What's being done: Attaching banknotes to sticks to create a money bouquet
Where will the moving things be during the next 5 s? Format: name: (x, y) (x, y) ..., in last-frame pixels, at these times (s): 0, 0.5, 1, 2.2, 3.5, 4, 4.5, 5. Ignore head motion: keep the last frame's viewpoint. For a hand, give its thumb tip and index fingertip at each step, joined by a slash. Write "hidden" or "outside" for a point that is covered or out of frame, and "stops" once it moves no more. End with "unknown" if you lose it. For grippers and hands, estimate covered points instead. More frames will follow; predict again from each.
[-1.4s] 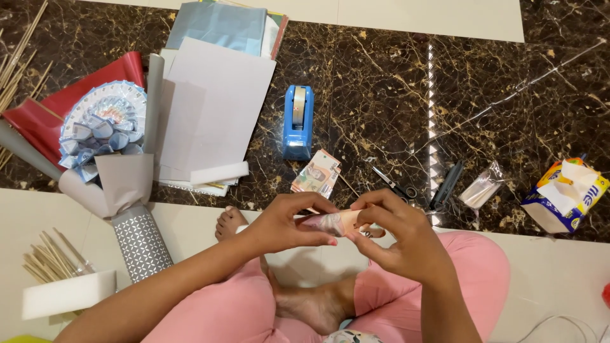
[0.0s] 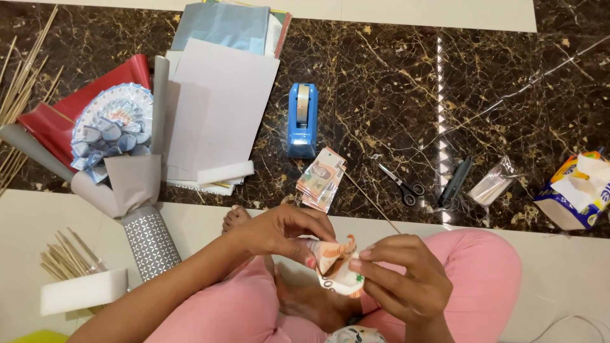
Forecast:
rolled orange banknote flower with white stem: (334, 262) (332, 283) (330, 265) (334, 280) (331, 279) (337, 281) (323, 235) (313, 224)
left hand: (312, 265)/(334, 242) (311, 281)/(332, 273) (311, 267)/(334, 258) (312, 278)/(330, 272) (316, 280)/(340, 256) (321, 261)/(335, 250) (314, 219)/(322, 209) (304, 212)/(308, 202)
right hand: (361, 268)/(356, 260) (353, 296)/(355, 287) (366, 267)/(347, 261) (339, 314)/(346, 287) (350, 287)/(352, 270) (350, 277)/(334, 255) (382, 257)/(385, 249) (334, 253)/(336, 233)

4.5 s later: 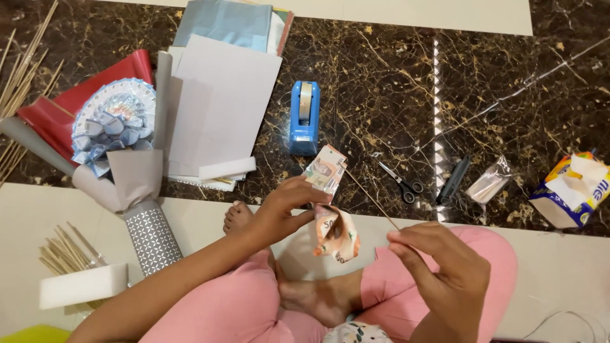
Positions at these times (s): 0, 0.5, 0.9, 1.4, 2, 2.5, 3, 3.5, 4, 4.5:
rolled orange banknote flower with white stem: (331, 227) (322, 215) (321, 215) (323, 217) (329, 222) (331, 225) (341, 233) (313, 186) (370, 166) (392, 161)
left hand: (321, 211)/(329, 201) (311, 205)/(316, 194) (306, 201)/(311, 195) (303, 200)/(310, 196) (308, 204)/(322, 200) (313, 214)/(324, 207) (320, 215)/(333, 211) (317, 205)/(316, 190) (328, 182)/(317, 168) (309, 176)/(301, 175)
right hand: (392, 244)/(395, 237) (345, 241)/(347, 222) (355, 240)/(354, 229) (359, 237)/(356, 217) (365, 234)/(351, 226) (372, 237)/(363, 236) (383, 244)/(361, 238) (385, 216)/(391, 180) (370, 202)/(372, 191) (366, 198)/(371, 191)

